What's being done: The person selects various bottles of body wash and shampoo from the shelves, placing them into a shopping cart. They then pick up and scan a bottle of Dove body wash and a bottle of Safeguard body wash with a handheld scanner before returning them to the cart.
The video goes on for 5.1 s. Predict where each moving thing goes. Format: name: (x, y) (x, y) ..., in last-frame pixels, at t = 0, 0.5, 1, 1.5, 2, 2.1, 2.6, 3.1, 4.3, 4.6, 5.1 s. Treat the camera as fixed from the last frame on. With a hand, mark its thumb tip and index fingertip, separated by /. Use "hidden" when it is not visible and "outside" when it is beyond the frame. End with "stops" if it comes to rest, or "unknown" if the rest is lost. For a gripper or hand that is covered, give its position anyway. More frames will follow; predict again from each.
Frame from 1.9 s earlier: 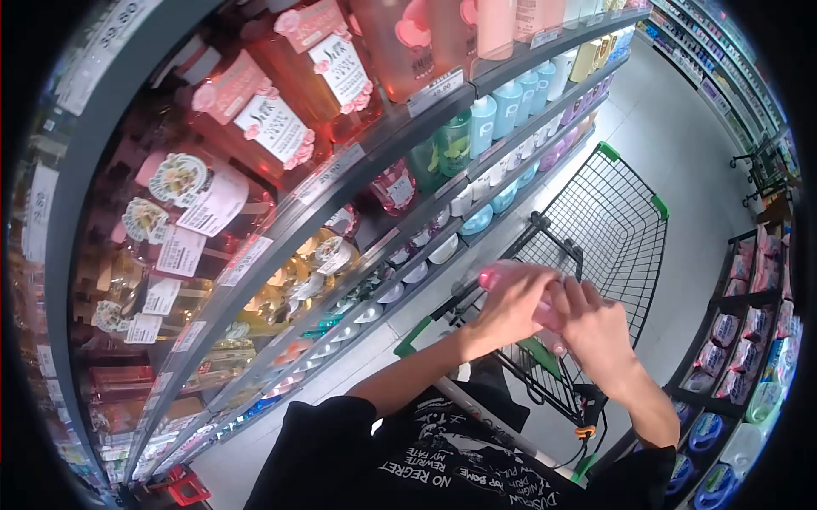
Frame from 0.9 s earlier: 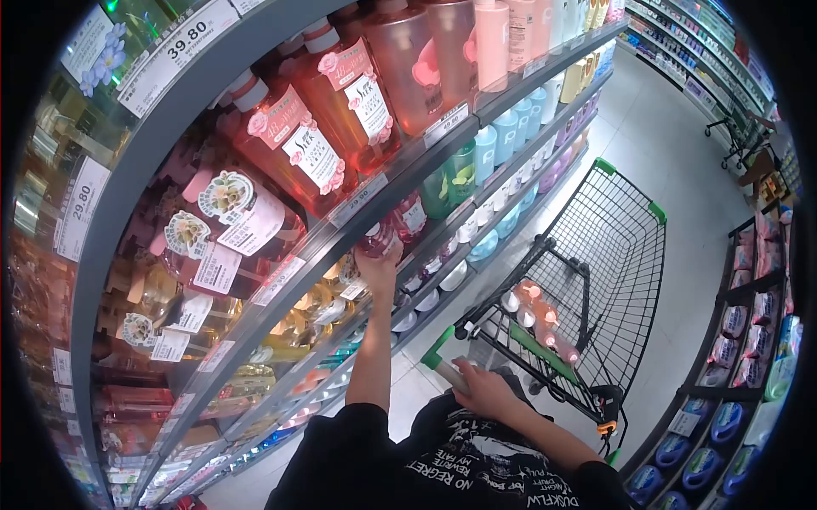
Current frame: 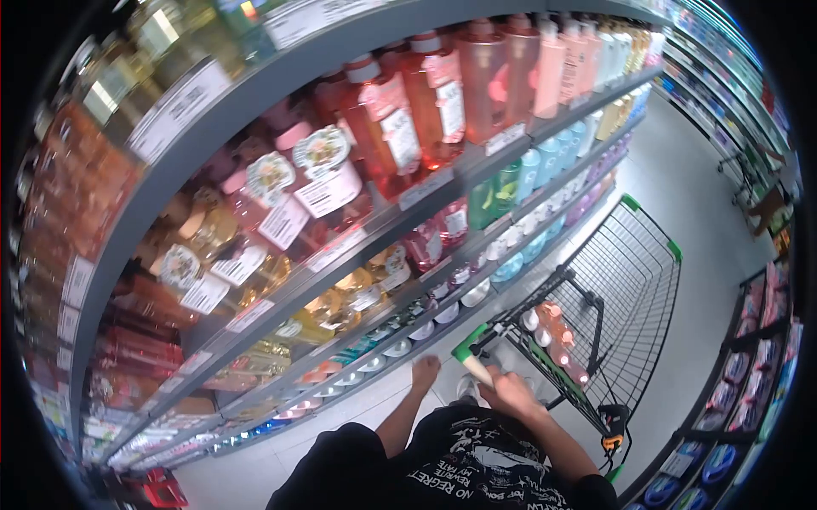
black shopping cart with green trim: (591, 319) (574, 338) (554, 379) (510, 419) (457, 439) (448, 441) (439, 439) (446, 424) (459, 423) (462, 429) (465, 421)
orange pump bottle: (558, 329) (558, 329) (558, 329) (558, 329) (558, 329) (558, 329) (558, 329) (558, 329) (472, 410) (471, 425) (374, 444)
left hand: (436, 359)/(437, 364) (418, 428)/(419, 431) (401, 434)/(402, 429) (366, 464)/(367, 462) (351, 450)/(354, 446) (340, 456)/(343, 451) (310, 451)/(311, 445) (341, 458)/(345, 448) (346, 457)/(350, 444) (346, 459)/(348, 445) (289, 508)/(302, 467)
right hand: (482, 390)/(489, 375) (477, 398)/(480, 380) (435, 437)/(439, 415) (378, 472)/(378, 450) (333, 484)/(334, 466) (325, 485)/(326, 467) (305, 486)/(315, 471) (389, 444)/(397, 426) (454, 422)/(462, 411) (436, 458)/(446, 428) (283, 482)/(279, 442)

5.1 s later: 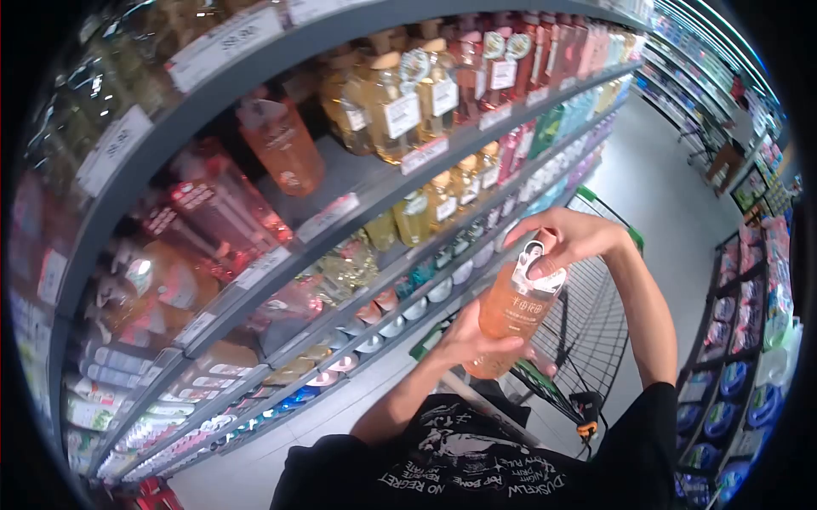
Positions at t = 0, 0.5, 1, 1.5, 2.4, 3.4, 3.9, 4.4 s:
black shopping cart with green trim: (562, 319) (562, 319) (562, 319) (562, 319) (562, 319) (562, 319) (558, 297) (556, 301)
orange pump bottle: (513, 310) (412, 279) (323, 129) (335, 127) (339, 139) stops
orange pump bottle: (512, 306) (512, 306) (512, 306) (513, 305) (515, 303) (379, 225) (274, 150) (280, 150)
left hand: (522, 344)/(520, 283) (437, 312)/(414, 263) (361, 159)/(317, 123) (354, 142)/(309, 128) (413, 324)/(416, 316) (413, 246)/(338, 185) (315, 165)/(247, 160) (315, 174)/(261, 170)
right hand: (534, 278)/(508, 244) (466, 311)/(464, 307) (455, 329)/(453, 325) (503, 300)/(499, 293) (509, 305)/(521, 292) (462, 289)/(463, 252) (439, 366)/(439, 343) (437, 369)/(438, 341)

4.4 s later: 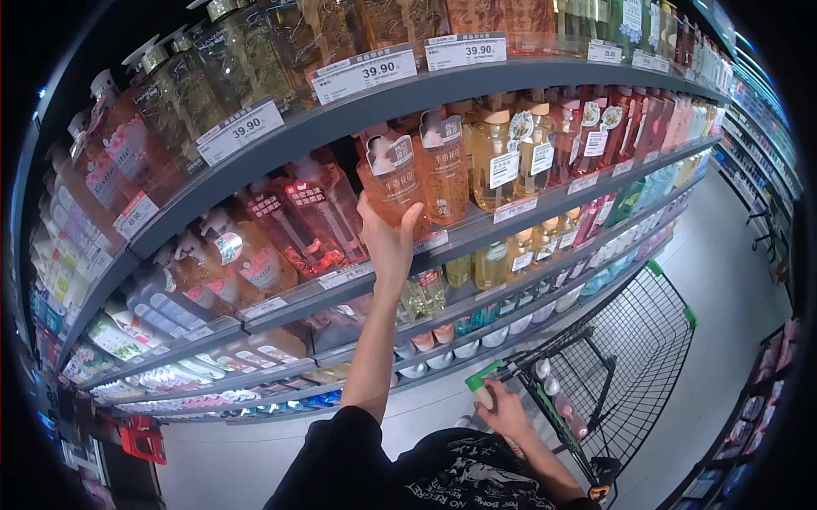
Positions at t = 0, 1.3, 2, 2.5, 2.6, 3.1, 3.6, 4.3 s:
black shopping cart with green trim: (600, 370) (571, 411) (527, 432) (502, 436) (496, 438) (487, 451) stops
orange pump bottle: (392, 176) (398, 202) stops
pale pink clear pump bottle: (563, 407) (563, 407) (489, 458) (477, 459) (465, 456) (348, 411) (324, 323) (330, 318)
left hand: (420, 206)/(371, 188) (463, 435)/(471, 429) (394, 491)/(384, 493) (361, 491)/(358, 489) (361, 490)/(363, 481) (342, 438)/(343, 405) (330, 343)/(321, 318) (336, 334)/(322, 309)
right hand: (477, 406)/(486, 381) (459, 463)/(459, 437) (480, 466)/(485, 448) (477, 460)/(482, 447) (479, 463)/(481, 447) (329, 457)/(332, 430) outside/(438, 498) (489, 489)/(501, 478)

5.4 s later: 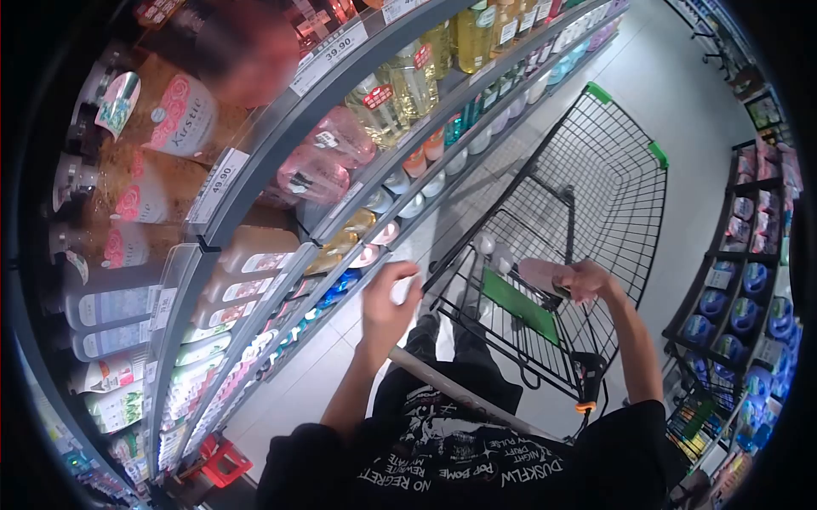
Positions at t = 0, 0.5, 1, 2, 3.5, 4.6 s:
black shopping cart with green trim: (562, 242) (562, 242) (562, 242) (562, 242) (544, 260) (494, 319)
pale pink clear pump bottle: (546, 275) (526, 305) (328, 283) (285, 212) (278, 219) (278, 219)
left hand: (418, 280)/(414, 269) (505, 342)/(499, 278) (345, 287)/(303, 269) (310, 220)/(273, 220) (368, 366)/(362, 366) (348, 374)/(349, 369)
right hand: (561, 280)/(565, 283) (560, 299)/(544, 274) (449, 329)/(448, 325) (444, 342)/(442, 335) (408, 366)/(411, 349) (359, 400)/(356, 384)

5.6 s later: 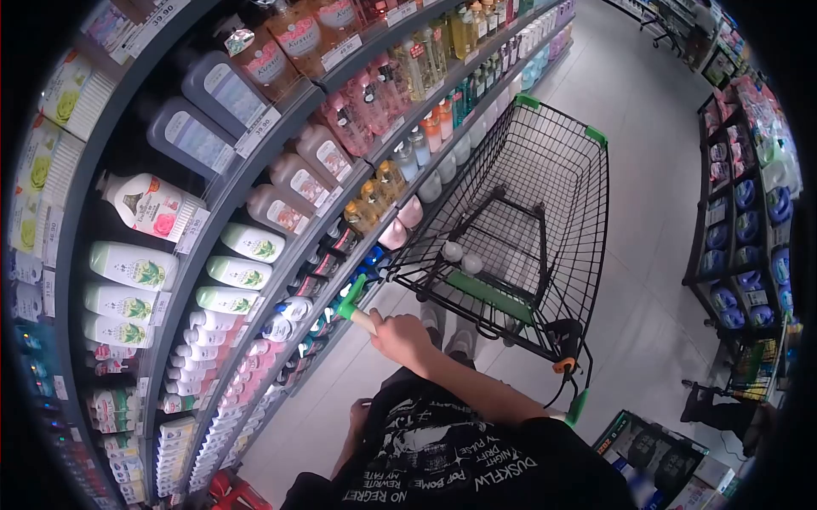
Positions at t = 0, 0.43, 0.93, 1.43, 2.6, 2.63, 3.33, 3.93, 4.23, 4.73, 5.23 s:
black shopping cart with green trim: (511, 236) (475, 287) (364, 370) (345, 363) (306, 504) (306, 504) (282, 468) (256, 452) (261, 448) (271, 446) (273, 445)
white and red Dove pump bottle: (471, 264) (471, 264) (448, 311) (430, 345) outside outside (211, 450) (141, 408) (115, 399) (108, 368) (111, 367)
left hand: (374, 405)/(371, 403) (358, 406)/(355, 399) (324, 420)/(317, 420) (313, 448)/(308, 451) outside outside (207, 483)/(195, 459) (145, 432)/(132, 414) (123, 410)/(109, 399) (116, 373)/(105, 370) (123, 373)/(109, 371)
right hand: (374, 338)/(376, 317) (349, 378)/(349, 355) (352, 344)/(353, 340) (417, 347)/(423, 335) outside/(313, 506) outside/(313, 509) (268, 481)/(271, 475) (242, 464)/(243, 455) stops

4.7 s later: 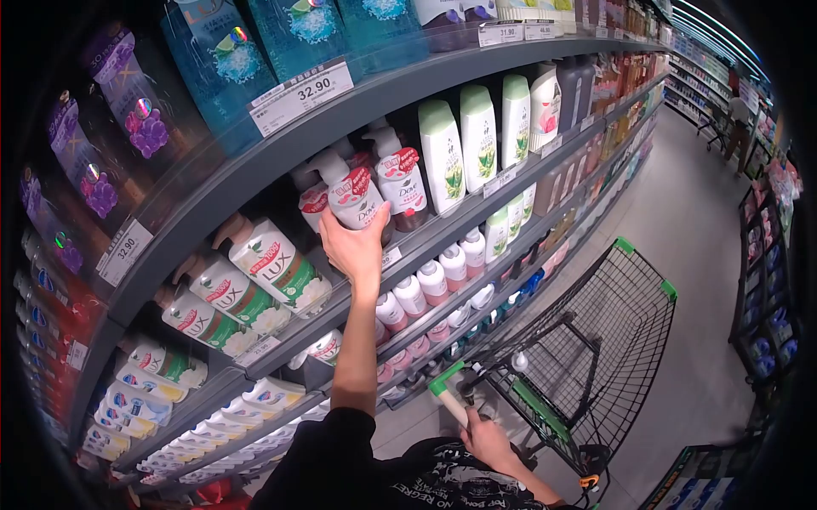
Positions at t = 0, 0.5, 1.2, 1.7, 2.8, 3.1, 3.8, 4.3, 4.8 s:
black shopping cart with green trim: (581, 351) (583, 349) (575, 335) (568, 321) (572, 343) (572, 343) (573, 358) (572, 366) (571, 372)
white and red Dove pump bottle: (520, 362) (520, 362) (520, 362) (523, 382) (500, 355) (461, 338) (364, 225) (350, 212) (346, 217)
left hand: (387, 207)/(337, 202) (387, 219)/(342, 209) (486, 396)/(487, 391) (483, 400)/(485, 392) (488, 386)/(496, 354) (447, 370)/(440, 337) (365, 253)/(317, 228) (352, 246)/(308, 235) (358, 269)/(308, 253)
right hand: (461, 429)/(469, 414) (464, 428)/(471, 410) (540, 342)/(540, 335) (514, 371)/(519, 357) (500, 300)/(497, 286) (471, 349)/(470, 343) (439, 395)/(452, 375) (440, 407)/(454, 389) (445, 415)/(459, 395)

